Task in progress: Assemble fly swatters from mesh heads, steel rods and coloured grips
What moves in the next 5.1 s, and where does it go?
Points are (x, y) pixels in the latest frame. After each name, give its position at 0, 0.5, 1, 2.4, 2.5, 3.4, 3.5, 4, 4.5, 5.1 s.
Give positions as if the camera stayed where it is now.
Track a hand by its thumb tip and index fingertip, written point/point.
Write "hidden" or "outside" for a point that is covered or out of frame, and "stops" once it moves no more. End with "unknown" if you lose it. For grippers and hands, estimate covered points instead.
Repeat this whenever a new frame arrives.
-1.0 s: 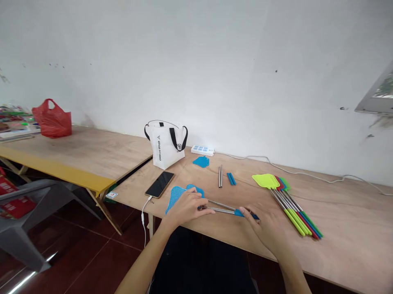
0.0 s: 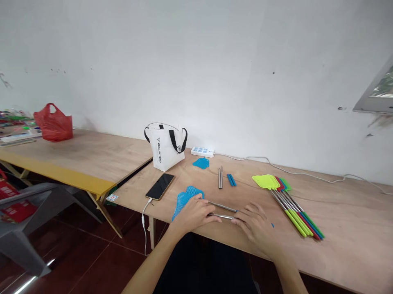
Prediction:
blue fly swatter with telescopic steel rod: (220, 216) (223, 207) (220, 210) (218, 196) stops
blue fly swatter with telescopic steel rod: (222, 206) (222, 206) (222, 206) (217, 205) (218, 204) (222, 198) (221, 203) (224, 207) (231, 203) (228, 204)
left hand: (221, 221)/(206, 215) (210, 206)/(198, 207) (222, 213)/(213, 214) (205, 198)/(205, 195) (206, 197)/(205, 196) (213, 198)/(214, 189) (220, 207)/(219, 201) (220, 207)/(215, 209) (202, 199)/(200, 200) (202, 200)/(198, 202)
right hand: (238, 218)/(236, 223) (265, 215)/(256, 215) (234, 214)/(228, 215) (236, 213)/(234, 209) (238, 211)/(235, 211) (254, 207)/(249, 204) (250, 208)/(243, 205) (239, 212)/(236, 210) (277, 211)/(272, 210) (270, 215)/(266, 213)

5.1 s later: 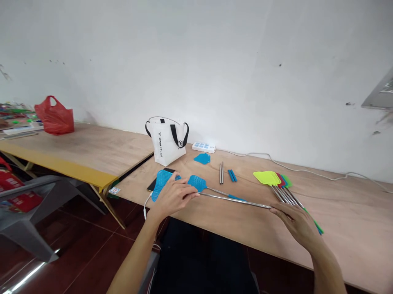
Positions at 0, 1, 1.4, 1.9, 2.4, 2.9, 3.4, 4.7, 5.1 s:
blue fly swatter with telescopic steel rod: (228, 199) (222, 209) (221, 210) (228, 209) (231, 203) (231, 200) (229, 198) (218, 206) (216, 206)
left hand: (202, 194)/(199, 197) (222, 209)/(214, 211) (223, 214)/(211, 213) (217, 208)/(206, 210) (204, 197)/(198, 201) (199, 194)/(195, 197) (206, 194)/(199, 197) (225, 206)/(214, 209) (222, 207)/(211, 207)
right hand: (270, 210)/(266, 208) (234, 213)/(234, 216) (232, 214)/(239, 222) (254, 215)/(261, 223) (274, 210)/(274, 212) (278, 209)/(278, 212) (268, 204)/(267, 208) (228, 205)/(230, 215) (224, 205)/(226, 215)

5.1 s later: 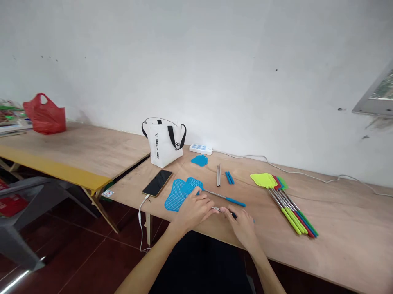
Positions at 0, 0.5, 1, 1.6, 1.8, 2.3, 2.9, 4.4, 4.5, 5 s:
blue fly swatter with telescopic steel rod: (213, 209) (209, 203) (212, 196) (212, 197) (212, 196) (214, 197) (217, 198) stops
left hand: (219, 211)/(208, 211) (206, 201)/(205, 201) (200, 197)/(203, 194) (201, 196)/(203, 198) (200, 196)/(202, 193) (202, 198)/(206, 192) (204, 198)/(200, 188) stops
right hand: (221, 208)/(223, 219) (232, 214)/(233, 216) (237, 207)/(236, 206) (234, 207)/(234, 207) (235, 208)/(233, 206) (243, 207)/(237, 203) stops

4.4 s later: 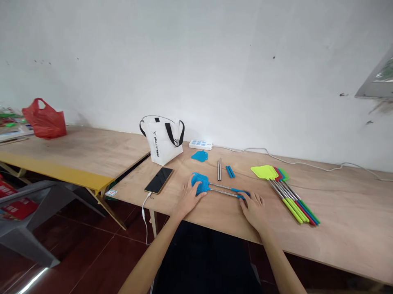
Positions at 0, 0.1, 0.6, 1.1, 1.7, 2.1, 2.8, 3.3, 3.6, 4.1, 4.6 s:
left hand: (205, 192)/(202, 184) (205, 192)/(202, 184) (206, 191)/(200, 182) (205, 190)/(198, 181) (205, 190)/(199, 182) (204, 191)/(199, 182) (201, 188)/(196, 181) (197, 184)/(193, 179) stops

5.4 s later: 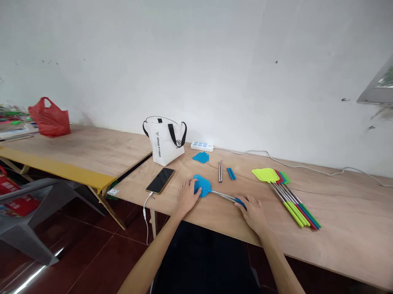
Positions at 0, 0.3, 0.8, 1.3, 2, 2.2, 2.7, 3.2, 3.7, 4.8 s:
blue fly swatter with telescopic steel rod: (220, 194) (219, 193) (237, 177) (270, 187) (270, 186) (271, 188) (278, 187) stops
blue fly swatter with telescopic steel rod: (219, 195) (219, 195) (235, 179) (266, 188) (266, 188) (267, 189) (275, 188) stops
left hand: (200, 188)/(198, 181) (199, 188)/(198, 182) (196, 180)/(192, 172) (202, 188)/(201, 182) (204, 192)/(204, 189) stops
right hand: (238, 203)/(235, 199) (236, 204)/(234, 200) (252, 195)/(251, 190) (278, 201)/(279, 196) (280, 202)/(283, 197) (281, 203)/(294, 200) (287, 204)/(296, 203) stops

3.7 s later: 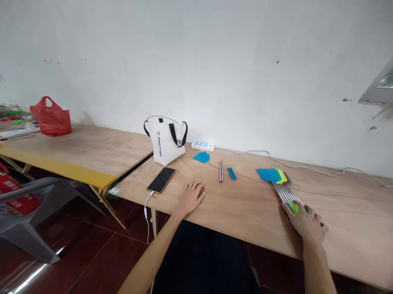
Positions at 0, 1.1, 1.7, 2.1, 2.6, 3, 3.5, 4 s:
right hand: (286, 203)/(295, 202) (286, 202)/(293, 201) (283, 203)/(285, 200) (283, 204)/(288, 205) (283, 204)/(289, 204) (281, 203)/(287, 203) stops

